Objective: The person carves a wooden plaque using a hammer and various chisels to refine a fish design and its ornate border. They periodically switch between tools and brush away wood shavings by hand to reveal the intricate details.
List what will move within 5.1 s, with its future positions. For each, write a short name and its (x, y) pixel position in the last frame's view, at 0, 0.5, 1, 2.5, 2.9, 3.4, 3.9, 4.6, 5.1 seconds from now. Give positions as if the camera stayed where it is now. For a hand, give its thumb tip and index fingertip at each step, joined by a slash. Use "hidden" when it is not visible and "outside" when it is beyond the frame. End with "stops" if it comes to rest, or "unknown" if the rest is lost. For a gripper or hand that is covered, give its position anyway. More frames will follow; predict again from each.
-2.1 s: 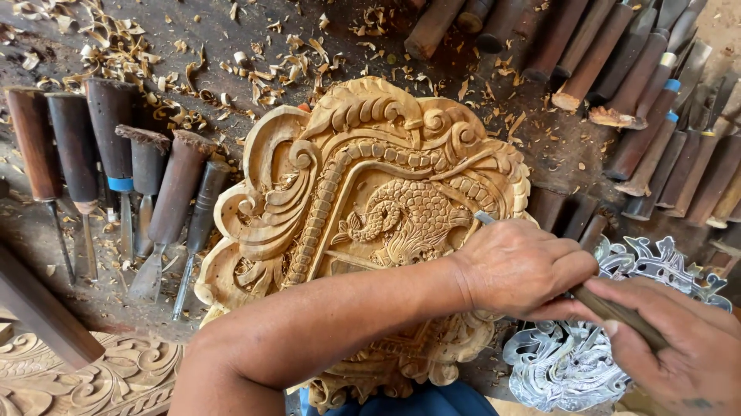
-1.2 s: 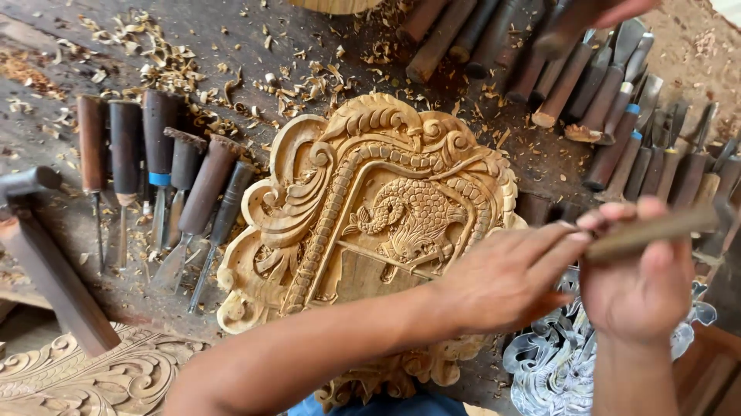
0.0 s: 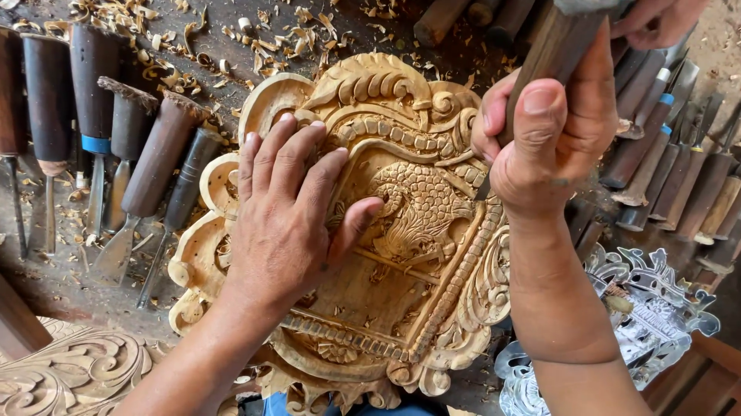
narrow chisel with olive-brown wooden handle: (527, 102) (528, 91) (529, 87) (559, 117) (566, 129) (609, 177) (618, 272) (481, 325) (469, 320)
left hand: (374, 202)/(337, 149) (372, 199)/(342, 151) (374, 203)/(338, 151) (374, 200)/(341, 151) (374, 199)/(342, 148) (378, 206)/(343, 150) (430, 248)/(449, 230) (521, 330)/(488, 307) (525, 330)/(480, 313)
right hand: (549, 100)/(576, 28) (538, 69)/(579, 17) (536, 74)/(579, 17) (579, 75)/(629, 45) (585, 98)/(639, 78) (679, 153)/(662, 114) (635, 284)/(682, 282) (472, 361)/(479, 327) (458, 356)/(461, 327)

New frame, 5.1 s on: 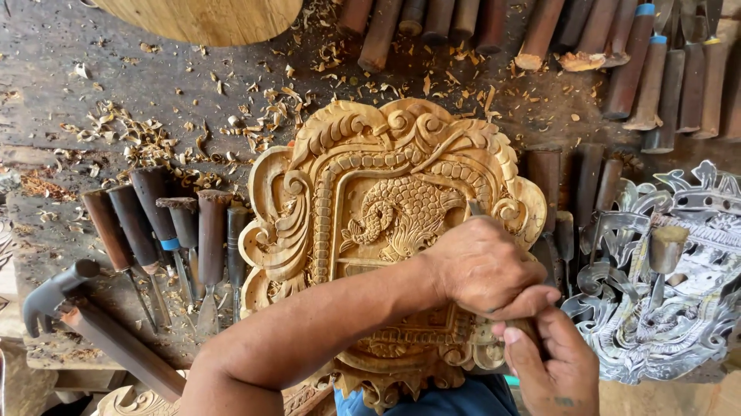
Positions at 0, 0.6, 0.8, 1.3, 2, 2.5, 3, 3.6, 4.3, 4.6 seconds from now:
narrow chisel with olive-brown wooden handle: (509, 298) (515, 302) (515, 308) (523, 312) (520, 326) (541, 304) (511, 323) (509, 317) outside outside
left hand: (552, 296)/(512, 290) (554, 300)/(521, 291) (553, 308)/(516, 298) (555, 315)/(512, 298) (548, 323)/(527, 310) (553, 325)/(540, 294) (536, 340)/(504, 311) (527, 315)/(511, 303) outside/(462, 410) outside/(414, 409)
right hand: (516, 335)/(513, 306) (526, 345)/(526, 311) (530, 350)/(531, 315) (537, 351)/(538, 324) (531, 359)/(543, 327) (556, 357)/(560, 319) (530, 383)/(545, 325) (534, 372)/(539, 303) (540, 302)/(531, 275) (498, 202)/(509, 155)

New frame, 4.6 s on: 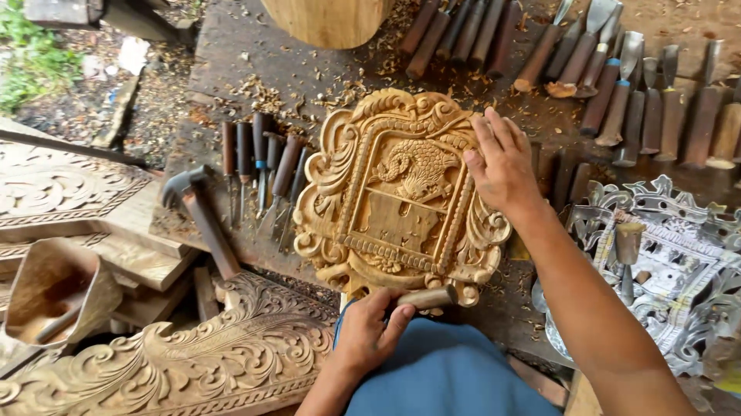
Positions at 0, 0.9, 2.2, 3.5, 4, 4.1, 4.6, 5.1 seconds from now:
narrow chisel with olive-brown wooden handle: (399, 302) (319, 308) (360, 305) (313, 317) (333, 312) (338, 311) (367, 304) (372, 135)
left hand: (410, 308)/(403, 296) (325, 320)/(327, 307) (366, 319)/(365, 297) (313, 327)/(318, 319) (336, 323)/(343, 310) (341, 325)/(350, 307) (360, 299)/(366, 293) (157, 199)/(147, 184)
right hand: (470, 154)/(477, 123) (503, 142)/(500, 135) (499, 129)/(496, 122) (501, 132)/(498, 129) (489, 142)/(486, 134) (475, 141)/(473, 134) (377, 327)/(387, 293) (376, 115)/(391, 100)

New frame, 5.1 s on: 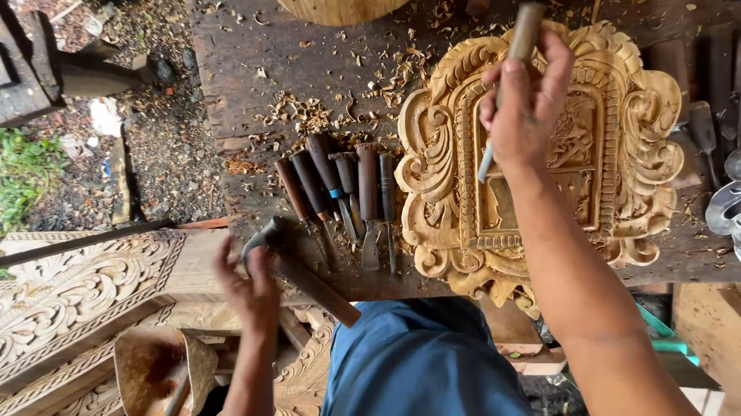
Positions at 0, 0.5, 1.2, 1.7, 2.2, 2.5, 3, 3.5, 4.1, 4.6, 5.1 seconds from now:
narrow chisel with olive-brown wooden handle: (509, 87) (485, 79) (482, 89) (482, 88) (479, 112) (480, 108) (480, 131) (483, 121) (597, 208) (542, 303) (521, 290)
left hand: (260, 252)/(239, 239) (246, 262)/(224, 246) (256, 254)/(233, 243) (259, 248)/(229, 235) (259, 247)/(230, 234) (258, 249)/(229, 233) (256, 247)/(227, 232) (255, 239)/(226, 225) (291, 240)/(272, 229) (526, 309)/(554, 285) (526, 308)/(525, 283)
right hand: (515, 57)/(529, 27) (483, 58)/(498, 22) (474, 83)/(494, 42) (473, 81)/(491, 45) (467, 105)/(483, 71) (469, 107)/(484, 73) (470, 123)/(487, 92) (473, 116)/(491, 88) (599, 215)/(628, 196) (562, 332)/(568, 310) (530, 325)/(536, 292)

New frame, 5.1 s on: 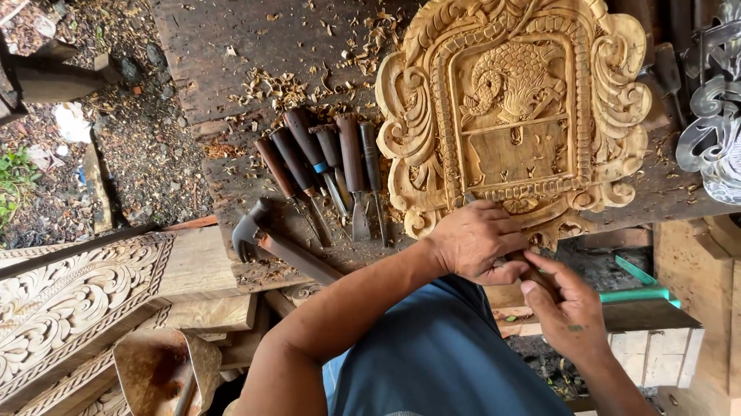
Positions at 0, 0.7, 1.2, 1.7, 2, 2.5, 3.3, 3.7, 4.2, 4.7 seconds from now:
narrow chisel with olive-brown wooden handle: (515, 254) (509, 253) (506, 248) (503, 243) (503, 246) (497, 247) (508, 259) (514, 266) (483, 300) (456, 293)
left hand: (521, 270)/(517, 246) (519, 267)/(505, 251) (518, 261)/(506, 247) (518, 258)/(506, 243) (521, 257)/(507, 245) (519, 256)/(503, 247) (526, 261)/(519, 247) (518, 263)/(516, 244) (494, 306)/(507, 273) (464, 341)/(488, 296)
right hand: (528, 288)/(530, 255) (513, 287)/(515, 257) (510, 284)/(511, 256) (500, 280)/(501, 261) (501, 278)/(500, 264) (495, 279)/(496, 272) (525, 300)/(523, 277) (529, 295)/(521, 273) (493, 322)/(488, 304) (461, 325)/(460, 299)

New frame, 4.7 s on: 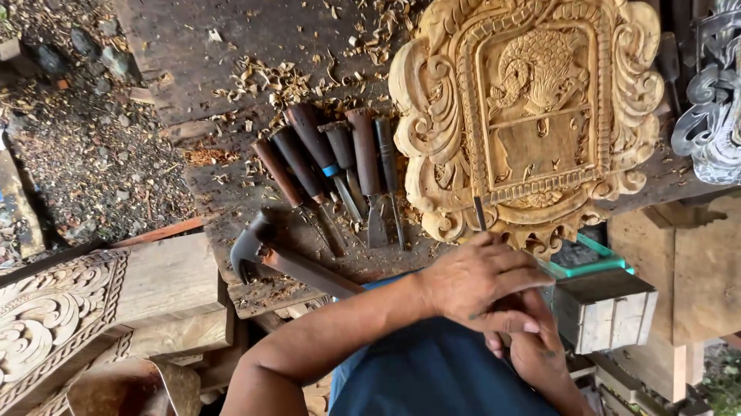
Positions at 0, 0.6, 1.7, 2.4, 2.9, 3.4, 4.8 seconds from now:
narrow chisel with olive-brown wooden handle: (500, 275) (493, 257) (489, 252) (491, 295) (595, 226) (608, 88) outside
left hand: (527, 327)/(546, 277) (524, 316)/(548, 264) (515, 303)/(532, 267) (503, 318)/(522, 275) (467, 280)/(470, 254) (479, 210)/(474, 187) (181, 134)/(173, 152)
right hand: (505, 307)/(497, 280) (503, 298)/(493, 265) (492, 297)/(485, 283) (517, 325)/(503, 286) (664, 215)/(632, 188) (635, 35)/(612, 25) outside

